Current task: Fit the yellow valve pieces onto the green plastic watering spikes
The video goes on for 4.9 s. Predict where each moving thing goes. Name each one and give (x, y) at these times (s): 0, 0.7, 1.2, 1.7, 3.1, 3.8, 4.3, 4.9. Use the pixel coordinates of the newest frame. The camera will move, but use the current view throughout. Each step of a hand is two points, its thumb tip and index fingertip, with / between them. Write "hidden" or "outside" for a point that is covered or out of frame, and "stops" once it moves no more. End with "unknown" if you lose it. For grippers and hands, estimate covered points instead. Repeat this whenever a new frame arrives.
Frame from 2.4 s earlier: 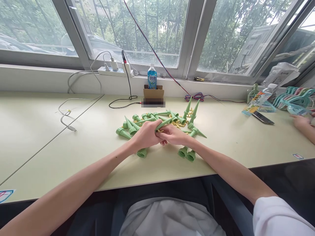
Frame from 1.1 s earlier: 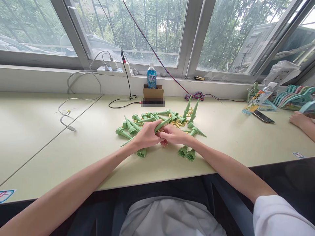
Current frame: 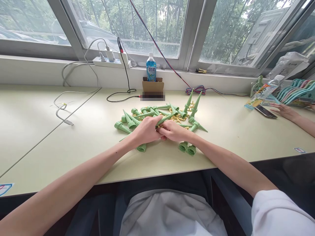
green plastic watering spike: (163, 119) (164, 119) (164, 119) (161, 118) (161, 117) (160, 116) (152, 108) (148, 106)
small yellow valve piece: (158, 128) (159, 129) (159, 128) (159, 126) hidden hidden (164, 118) hidden
left hand: (160, 133)/(157, 127) (160, 134)/(157, 128) (159, 133)/(157, 128) (160, 131)/(156, 127) (161, 131)/(156, 126) (160, 129)/(156, 126) (162, 117)/(155, 116) (158, 111)/(153, 112)
right hand: (159, 130)/(164, 138) (160, 131)/(164, 138) (159, 130)/(165, 137) (161, 129)/(164, 137) (160, 128)/(168, 132) (158, 125)/(163, 134) (165, 111)/(168, 124) (160, 115)/(168, 123)

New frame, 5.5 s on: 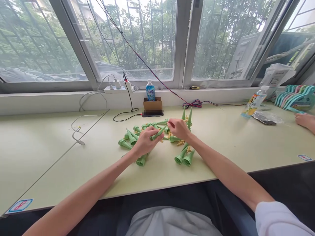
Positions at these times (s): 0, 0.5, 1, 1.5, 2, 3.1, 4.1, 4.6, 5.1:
green plastic watering spike: (158, 134) (156, 135) (158, 142) (158, 142) (158, 142) (157, 139) (151, 129) (148, 128) (148, 128)
left hand: (163, 135)/(162, 140) (163, 136)/(153, 142) (163, 135)/(153, 142) (160, 129)/(158, 134) (161, 131)/(159, 134) (162, 136)/(158, 140) (155, 126)/(154, 131) (153, 125)/(152, 130) (153, 125)/(152, 130)
right hand: (168, 123)/(170, 128) (169, 127)/(169, 130) (169, 133)/(170, 136) (169, 134)/(170, 137) (169, 132)/(169, 135) (164, 126)/(163, 128) (159, 130)/(159, 132) stops

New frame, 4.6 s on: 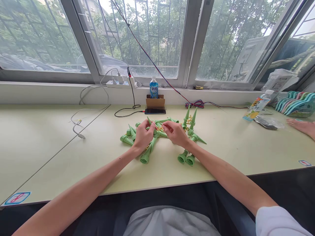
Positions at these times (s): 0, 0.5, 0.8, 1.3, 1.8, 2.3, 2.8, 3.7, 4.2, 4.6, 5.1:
green plastic watering spike: (152, 125) (151, 125) (151, 125) (152, 125) (153, 125) (153, 125) (154, 127) (154, 127) (154, 127) (155, 128) (156, 130)
right hand: (163, 127)/(161, 129) (164, 126)/(163, 129) (165, 126)/(164, 129) (163, 128)/(162, 131) (162, 129)/(162, 132) (162, 130)/(161, 132) (162, 130)/(164, 135) (162, 130)/(163, 135) (162, 130)/(164, 135) (161, 130)/(165, 136) (160, 131)/(166, 138)

